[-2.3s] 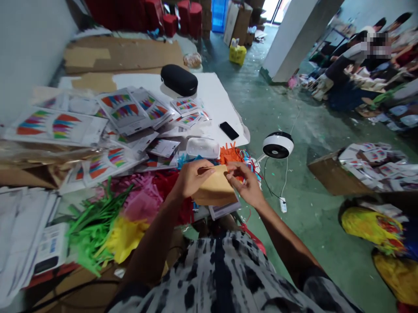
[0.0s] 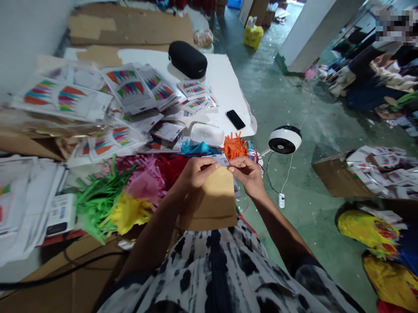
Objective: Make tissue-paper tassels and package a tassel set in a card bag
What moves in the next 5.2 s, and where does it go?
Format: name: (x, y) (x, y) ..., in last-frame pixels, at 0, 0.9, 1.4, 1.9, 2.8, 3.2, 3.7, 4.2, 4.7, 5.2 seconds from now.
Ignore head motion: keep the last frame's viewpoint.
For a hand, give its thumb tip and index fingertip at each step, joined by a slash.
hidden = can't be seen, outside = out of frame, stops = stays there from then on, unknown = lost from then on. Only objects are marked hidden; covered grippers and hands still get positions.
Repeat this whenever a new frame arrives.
tan glossy sticker sheet: (209, 199) (215, 195) (214, 200) (215, 202) (161, 171) stops
white card bag printed with colorful tassels: (221, 161) (221, 161) (221, 161) (221, 161) (220, 176) (219, 175) (219, 174) (219, 175) (220, 178) (216, 176)
left hand: (221, 166)/(219, 174) (220, 172)/(218, 178) (220, 175)/(218, 183) (220, 174)/(217, 181) (215, 169)/(215, 157) (215, 170)/(212, 160) (214, 171)/(212, 161) (209, 172)/(200, 164) (211, 161)/(209, 164) (201, 155)/(203, 159)
right hand: (229, 169)/(229, 165) (228, 175)/(226, 175) (231, 178)/(226, 176) (232, 179)/(226, 179) (222, 160)/(223, 159) (220, 156)/(222, 153) (219, 156)/(221, 154) (223, 154)/(224, 152) (222, 155)/(223, 151) (238, 136)/(238, 132)

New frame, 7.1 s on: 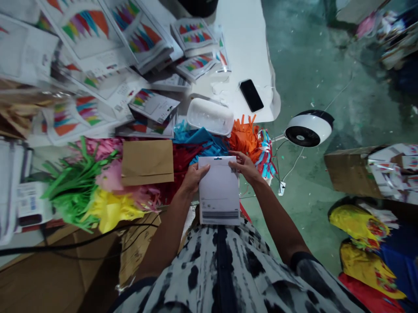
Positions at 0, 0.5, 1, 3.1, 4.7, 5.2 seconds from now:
white card bag printed with colorful tassels: (219, 190) (226, 170) (234, 187) (206, 168) (236, 165) (238, 167)
multicolored tissue tassel bundle: (265, 156) (265, 156) (265, 156) (239, 162) hidden hidden
left hand: (213, 165)/(212, 164) (171, 154)/(207, 161) (219, 206)/(221, 181) unknown
right hand: (227, 163)/(227, 155) (241, 220)/(238, 221) (263, 201)/(273, 171) (254, 176)/(251, 159) unknown

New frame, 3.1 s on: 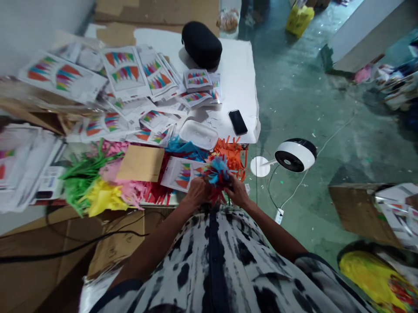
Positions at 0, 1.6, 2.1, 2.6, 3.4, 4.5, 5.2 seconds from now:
white card bag printed with colorful tassels: (184, 175) (211, 176) (212, 178) (213, 180) (212, 181) (199, 172) (196, 201)
multicolored tissue tassel bundle: (217, 175) hidden hidden (230, 200) hidden hidden hidden

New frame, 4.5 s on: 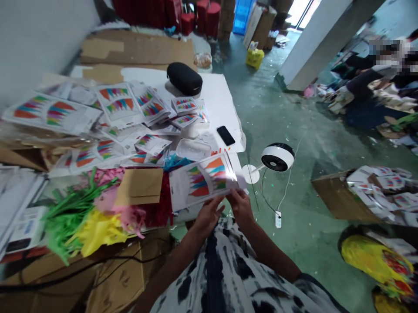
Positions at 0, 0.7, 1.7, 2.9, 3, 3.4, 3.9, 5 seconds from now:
white card bag printed with colorful tassels: (204, 181) (206, 207) (197, 222) (198, 229) (198, 229) (200, 231) (200, 237) (198, 234)
left hand: (220, 198)/(220, 193) (202, 212)/(198, 204) (173, 214)/(168, 192) (182, 190)/(181, 184) (183, 189)/(184, 180) (188, 191)/(192, 186) (187, 195)/(191, 192) (185, 196)/(188, 199)
right hand: (231, 190)/(230, 188) (218, 204)/(219, 196) (213, 209)/(224, 187) (224, 196)/(226, 197) (223, 197)/(227, 194) (224, 196)/(224, 197) (223, 205)/(223, 203) (219, 213)/(214, 198)

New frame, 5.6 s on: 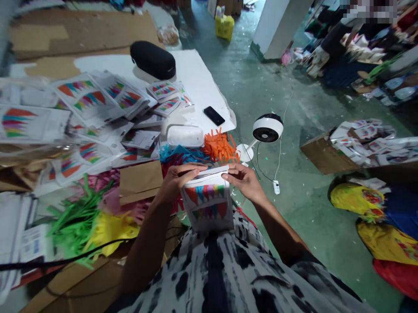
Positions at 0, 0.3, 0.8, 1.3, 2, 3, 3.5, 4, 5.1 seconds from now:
tan glossy sticker sheet: (141, 182) (141, 182) (141, 182) (141, 182) (141, 182) (141, 182) (141, 182) (143, 182) (176, 161)
white card bag printed with colorful tassels: (208, 200) (206, 200) (205, 200) (203, 202) (210, 199) (207, 194) (206, 185) (207, 176) (207, 198)
left hand: (202, 170)/(206, 170) (195, 173)/(200, 170) (210, 171)/(213, 167) (205, 175)/(212, 171) (197, 180)/(198, 170) (186, 169)/(185, 170) (188, 161)/(187, 163) (145, 196)/(145, 200) (146, 167)/(135, 163)
right hand: (223, 178)/(222, 172) (221, 176)/(216, 167) (217, 177)/(211, 167) (216, 176)/(210, 165) (229, 173)/(226, 160) (198, 167)/(199, 158) (198, 160)/(200, 153) (202, 155)/(201, 148) (185, 159)/(186, 150)

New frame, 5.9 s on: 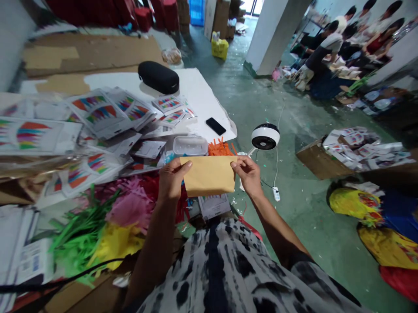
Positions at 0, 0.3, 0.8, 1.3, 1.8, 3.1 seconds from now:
tan glossy sticker sheet: (209, 175) (214, 174) (217, 172) (214, 180) (211, 185) (158, 188)
left hand: (192, 164)/(190, 164) (195, 166)/(192, 153) (199, 164)/(189, 152) (206, 168)/(208, 171) (212, 170)/(213, 177) (192, 175)/(187, 168)
right hand: (232, 164)/(233, 160) (237, 159)/(237, 157) (240, 163)/(243, 151) (233, 169)/(235, 154) (222, 174)/(216, 172) (217, 171)/(219, 164)

